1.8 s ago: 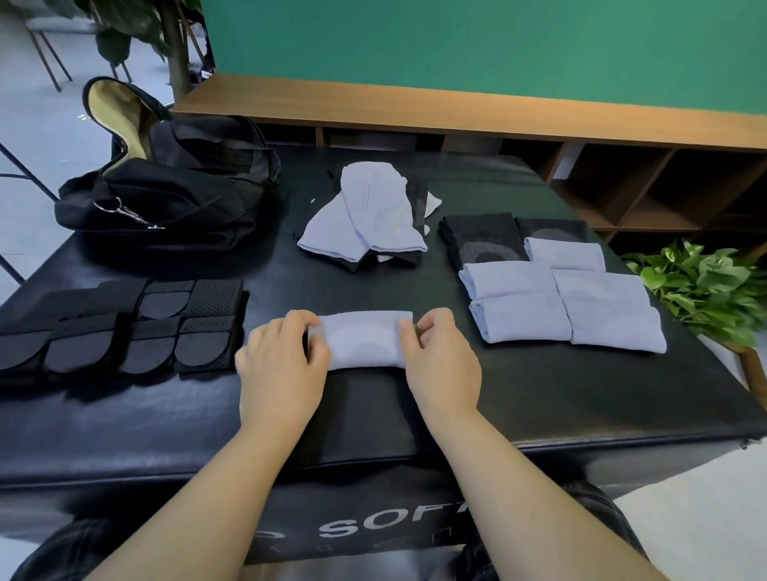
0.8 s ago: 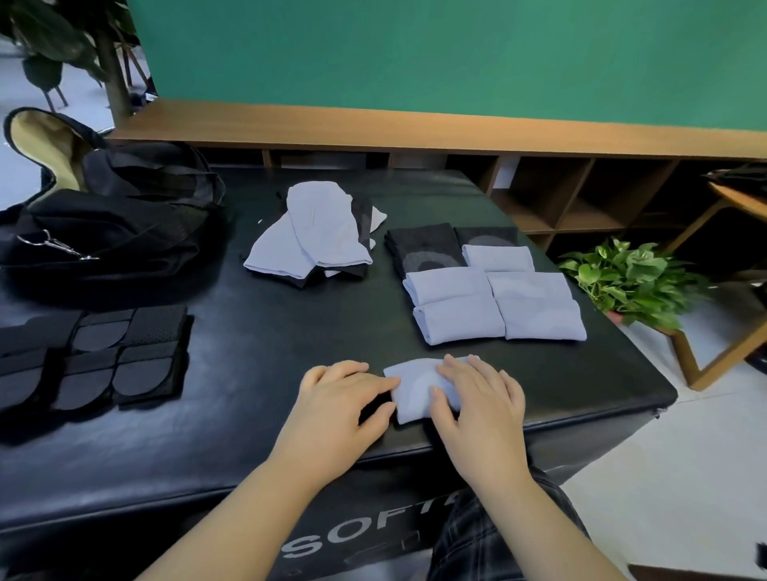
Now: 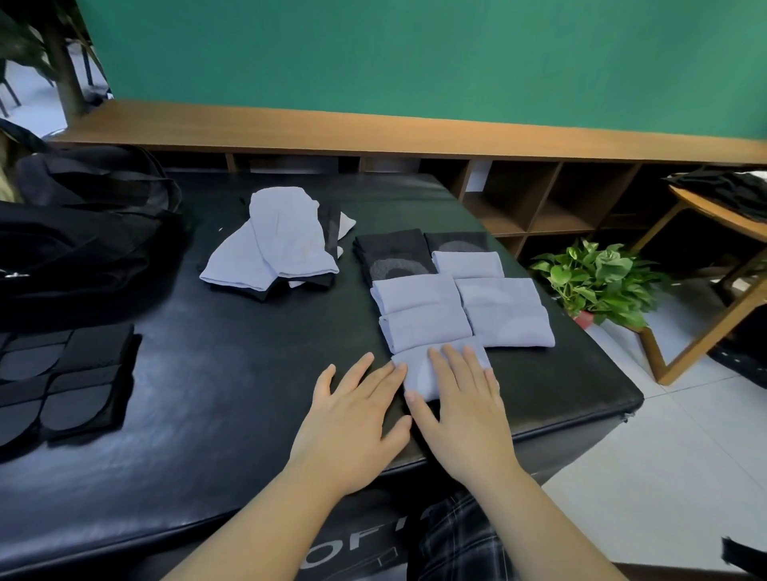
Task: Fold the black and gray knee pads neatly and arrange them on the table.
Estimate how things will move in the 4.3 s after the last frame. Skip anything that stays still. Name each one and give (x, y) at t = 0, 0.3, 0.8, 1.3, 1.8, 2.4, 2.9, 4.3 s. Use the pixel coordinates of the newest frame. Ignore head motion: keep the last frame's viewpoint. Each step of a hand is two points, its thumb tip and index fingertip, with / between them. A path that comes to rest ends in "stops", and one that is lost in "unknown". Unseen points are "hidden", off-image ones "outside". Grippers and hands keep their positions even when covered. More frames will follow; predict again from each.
gray knee pad: (290, 231) (290, 231) (290, 231) (290, 231) (291, 231) (267, 263) (255, 348) (243, 389)
left hand: (406, 412)/(402, 350) (367, 376)/(364, 325) (285, 331)/(276, 282) (284, 278)/(286, 248) (272, 266)/(276, 274) (242, 327)/(255, 312) (223, 419)/(236, 418) (260, 455)/(254, 374)
right hand: (417, 391)/(434, 338) (409, 378)/(424, 336) (322, 348)/(332, 303) (317, 358)/(324, 313) (312, 367)/(327, 354) (320, 355)/(337, 304) (310, 406)/(296, 402) (282, 443)/(268, 387)

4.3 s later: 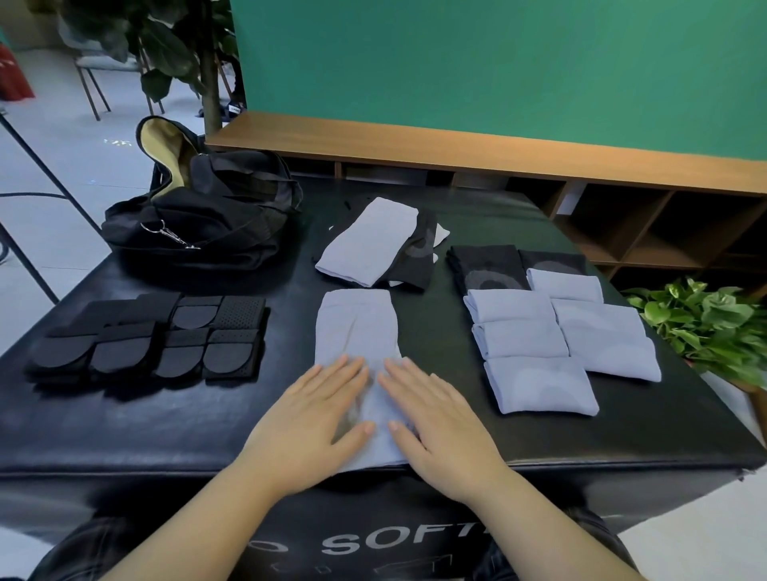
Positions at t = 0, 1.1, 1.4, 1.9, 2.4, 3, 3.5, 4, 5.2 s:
gray knee pad: (358, 365) (355, 365) (356, 359) (361, 356) (359, 352) (367, 352) (362, 351) (378, 352) (382, 373)
left hand: (376, 422)/(366, 355) (341, 423)/(333, 374) (338, 405)/(326, 362) (325, 399)/(335, 387) (343, 406)/(341, 387) (311, 380)/(319, 356) (370, 430)/(358, 397) (318, 390)/(325, 378) (359, 394)/(345, 348)
right hand: (390, 418)/(376, 369) (399, 406)/(395, 412) (399, 383)/(401, 397) (400, 368)/(416, 379) (406, 388)/(397, 376) (385, 403)/(366, 396) (396, 377)/(389, 338) (407, 384)/(396, 387) (421, 405)/(401, 403)

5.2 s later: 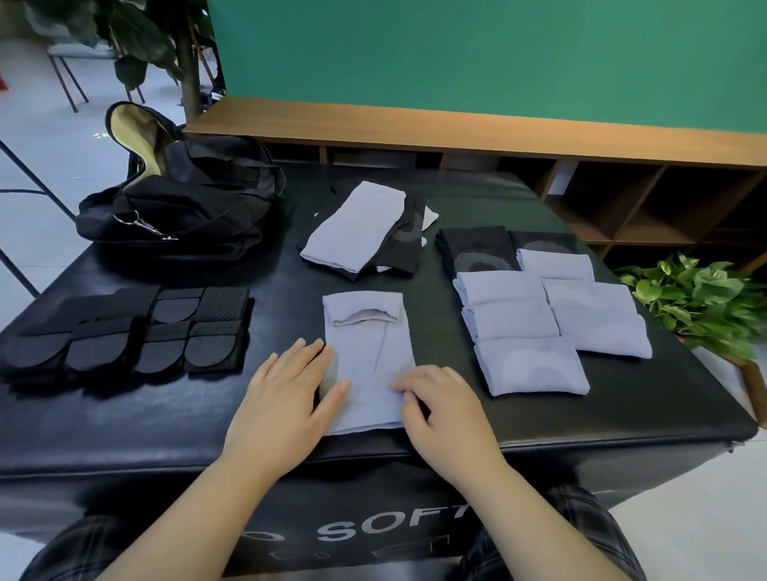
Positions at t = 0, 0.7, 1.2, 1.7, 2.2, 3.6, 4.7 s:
gray knee pad: (368, 361) (370, 355) (370, 341) (368, 342) (365, 341) (373, 349) (374, 365)
left hand: (345, 382)/(331, 336) (358, 435)/(351, 360) (343, 350)/(329, 334) (328, 366)/(347, 351) (326, 383)/(340, 348) (337, 341)/(308, 310) (333, 359)/(328, 317)
right hand: (409, 391)/(390, 390) (403, 392)/(393, 384) (409, 348)/(413, 368) (408, 346)/(408, 334) (401, 379)/(391, 344) (404, 345)/(412, 354) (406, 361)/(409, 324)

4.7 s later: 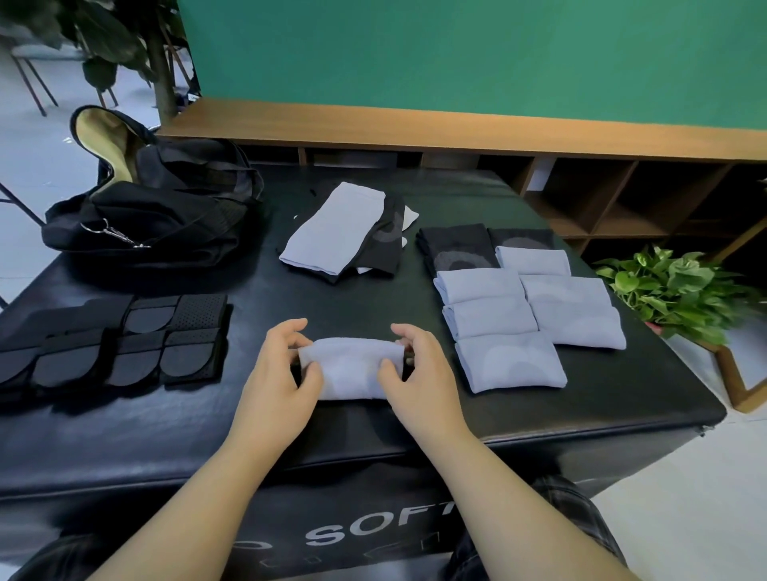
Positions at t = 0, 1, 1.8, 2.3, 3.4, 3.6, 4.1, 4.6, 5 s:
gray knee pad: (352, 368) (462, 321) (481, 276) stops
gray knee pad: (334, 228) (334, 228) (334, 228) (334, 228) (329, 274) (327, 299) (330, 336) (334, 350) (331, 351)
left hand: (313, 364)/(307, 321) (408, 321)/(423, 312) (448, 286)/(454, 268) (360, 273)/(359, 245) (325, 324)/(334, 307) (334, 369)/(345, 352) (344, 384)/(363, 375) (324, 366)/(316, 315) (305, 419)/(313, 357)
right hand: (387, 362)/(389, 325) (494, 312)/(479, 303) (487, 276)/(497, 255) (452, 271)/(469, 247) (357, 346)/(358, 303) (355, 359)/(345, 327) (378, 391)/(355, 384) (398, 391)/(367, 392) (383, 403)/(361, 394)

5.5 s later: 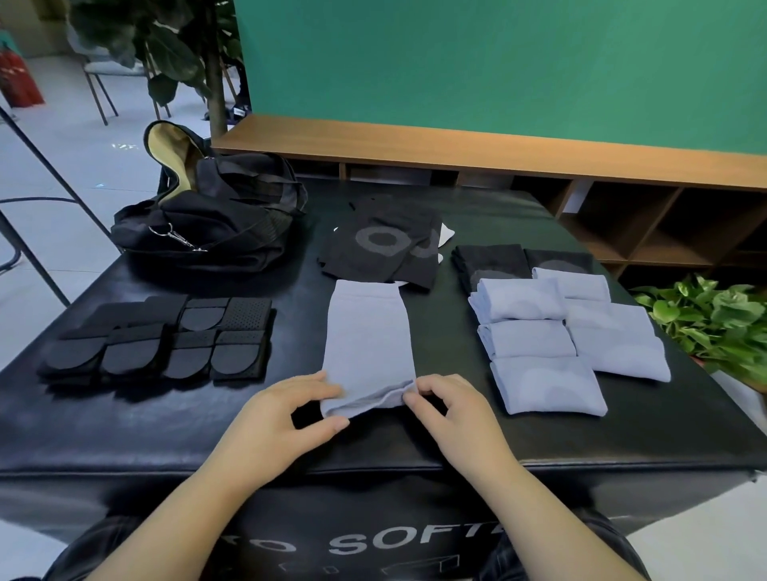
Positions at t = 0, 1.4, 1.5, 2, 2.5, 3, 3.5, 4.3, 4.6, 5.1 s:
gray knee pad: (368, 350) (377, 344) (384, 350) (386, 358) (391, 343) (384, 356) (387, 362) (385, 347) stops
left hand: (348, 423)/(348, 383) (345, 377)/(338, 379) (349, 374)/(333, 373) (366, 405)/(362, 400) (358, 390)/(351, 361) (368, 401)/(366, 381) (385, 419)/(361, 345) (357, 366)/(332, 329) (354, 358)/(335, 337) (357, 383)/(359, 352)
right hand: (404, 394)/(402, 403) (398, 378)/(394, 387) (392, 384)/(386, 397) (423, 370)/(414, 351) (420, 376)/(413, 367) (425, 377)/(418, 357) (436, 412)/(400, 390) (419, 362)/(424, 386) (417, 354)/(423, 364) (410, 382)/(408, 353)

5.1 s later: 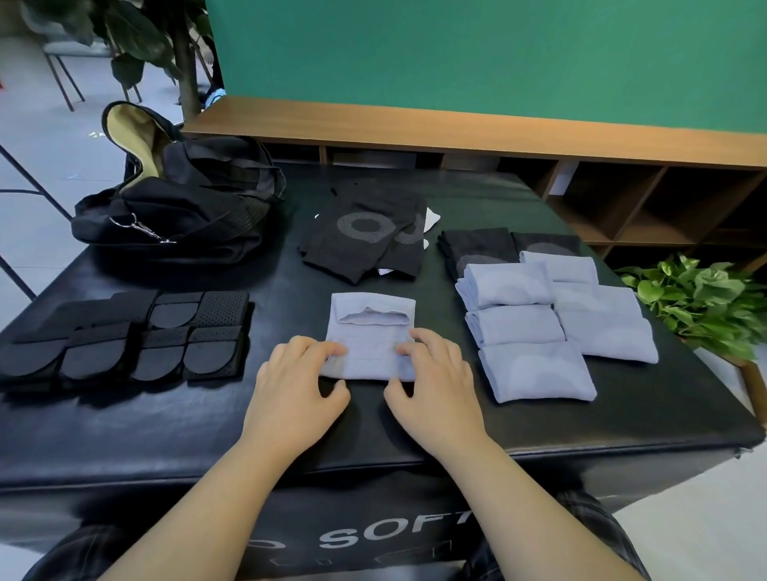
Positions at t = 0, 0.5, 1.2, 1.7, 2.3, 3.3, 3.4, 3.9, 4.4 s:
gray knee pad: (370, 337) (374, 345) (376, 359) (375, 350) (377, 352) (420, 336) (433, 327) (497, 313) (527, 316)
left hand: (341, 377)/(343, 345) (348, 383)/(344, 364) (349, 377)/(340, 331) (340, 333)/(318, 314) (337, 336)/(315, 311) (378, 328)/(390, 326) (392, 321)/(407, 317) (446, 300)/(462, 302) (493, 307)/(507, 293)
right hand: (396, 374)/(394, 344) (406, 367)/(399, 367) (411, 361)/(401, 362) (415, 327)/(409, 334) (428, 334)/(424, 332) (457, 340)/(456, 342) (469, 330)/(470, 331) (528, 319)/(546, 322) (560, 321)/(559, 297)

